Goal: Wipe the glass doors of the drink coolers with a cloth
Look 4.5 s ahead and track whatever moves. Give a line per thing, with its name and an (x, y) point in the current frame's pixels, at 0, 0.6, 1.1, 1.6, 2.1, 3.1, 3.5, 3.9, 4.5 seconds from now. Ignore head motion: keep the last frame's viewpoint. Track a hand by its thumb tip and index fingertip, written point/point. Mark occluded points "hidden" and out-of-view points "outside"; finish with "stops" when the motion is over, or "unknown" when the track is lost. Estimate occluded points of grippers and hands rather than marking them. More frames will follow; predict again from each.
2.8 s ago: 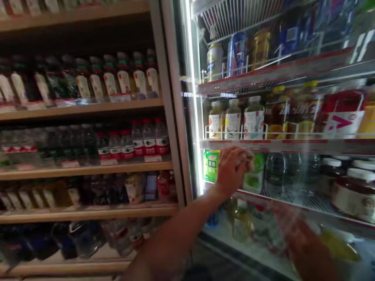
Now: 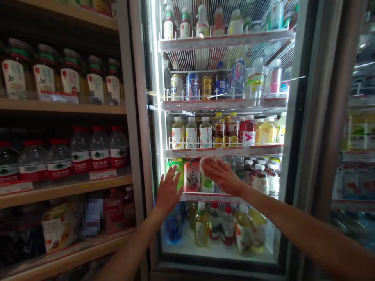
small whitish cloth: (209, 165) (239, 118) (249, 114) (221, 159) (205, 138) (227, 131) (221, 126) (192, 109) (168, 151)
left hand: (180, 186)/(182, 172) (176, 171)/(175, 158) (170, 174)/(175, 158) (178, 171)/(177, 159) (171, 176)/(170, 162) (164, 175)/(177, 163) (166, 175)/(169, 180) (157, 180)/(160, 184) (152, 179)/(155, 184)
right hand: (217, 164)/(204, 157) (227, 143)/(220, 132) (237, 137)/(231, 125) (229, 157)/(220, 148) (205, 150)/(194, 143) (225, 150)/(217, 141) (219, 138)/(211, 128) (189, 125)/(180, 113) (173, 158)/(161, 153)

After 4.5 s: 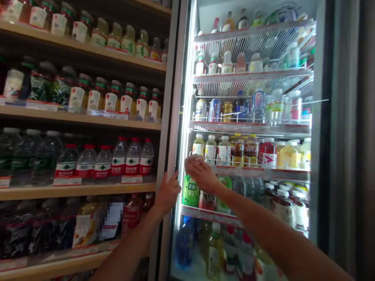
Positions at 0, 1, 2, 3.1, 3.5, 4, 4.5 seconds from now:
small whitish cloth: (193, 164) (220, 174) (332, 198) (326, 206) (294, 178) (246, 197) (222, 181)
left hand: (176, 188)/(179, 194) (189, 190)/(192, 192) (197, 196)/(198, 198) (196, 197)/(198, 197) (196, 198)/(198, 198) (192, 196)/(196, 190) (234, 202)/(226, 182)
right hand: (197, 170)/(187, 165) (220, 199)/(211, 189) (309, 208)/(310, 192) (306, 213)/(309, 197) (280, 194)/(278, 179) (248, 196)/(237, 184) (219, 198)/(214, 184)

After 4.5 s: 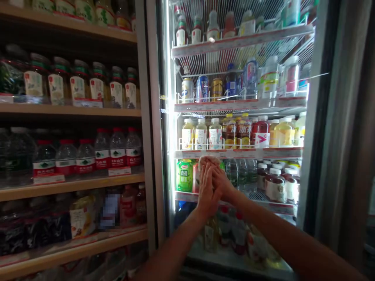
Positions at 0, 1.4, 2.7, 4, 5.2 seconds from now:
small whitish cloth: (208, 165) (182, 141) (173, 138) (204, 178) (261, 140)
left hand: (219, 185)/(212, 165) (194, 154)/(198, 143) (191, 147)/(189, 136) (194, 179)/(204, 173) (257, 147)/(268, 137)
right hand: (207, 182)/(201, 168) (263, 160)/(268, 145) (264, 160)/(267, 145) (264, 179)/(260, 164) (306, 212)/(303, 195)

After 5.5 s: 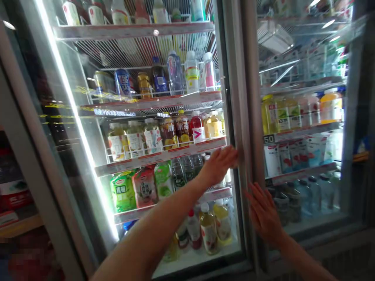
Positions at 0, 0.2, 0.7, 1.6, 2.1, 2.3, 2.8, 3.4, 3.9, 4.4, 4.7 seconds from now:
small whitish cloth: (231, 155) (226, 184) (214, 140) (214, 199) (158, 169) (142, 229) (103, 216) (96, 222) (155, 176) (165, 175) (216, 160)
left hand: (224, 169)/(235, 159) (222, 190)/(235, 182) (182, 186)/(173, 166) (157, 216)/(156, 198) (122, 225)/(118, 207) (109, 235)/(105, 217) (85, 249)/(81, 229) (79, 232)/(70, 214) (122, 198)/(110, 181) (127, 196)/(112, 179) (127, 197)/(110, 180)
right hand: (251, 206)/(245, 192) (251, 202)/(246, 187) (203, 146)/(208, 130) (210, 202)/(203, 192) (160, 198)/(146, 193) (148, 224)/(133, 223) (106, 237)/(93, 235) (96, 225)/(83, 222) (155, 187)/(149, 174) (172, 182)/(166, 170) (203, 170)/(207, 156)

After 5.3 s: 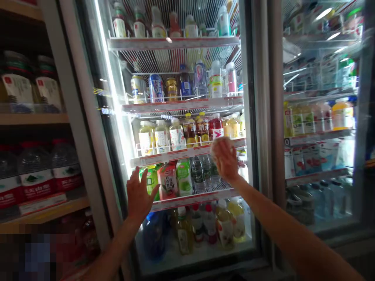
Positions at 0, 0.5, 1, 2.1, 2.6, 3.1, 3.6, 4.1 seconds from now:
small whitish cloth: (220, 147) (232, 131) (198, 144) (212, 129) (187, 139) (187, 109) (166, 113) (165, 111)
left hand: (157, 180)/(144, 165) (156, 170)/(140, 156) (155, 170)/(140, 156) (156, 159)/(142, 145) (157, 160)/(144, 145) (149, 161)/(144, 146) (185, 118)/(175, 108) (168, 121)/(171, 109)
right hand: (217, 155)/(215, 142) (215, 144)/(219, 129) (205, 149)/(200, 137) (212, 137)/(208, 127) (190, 141)/(181, 133) (179, 128)/(173, 114) (199, 125)/(196, 109) (212, 118)/(212, 104)

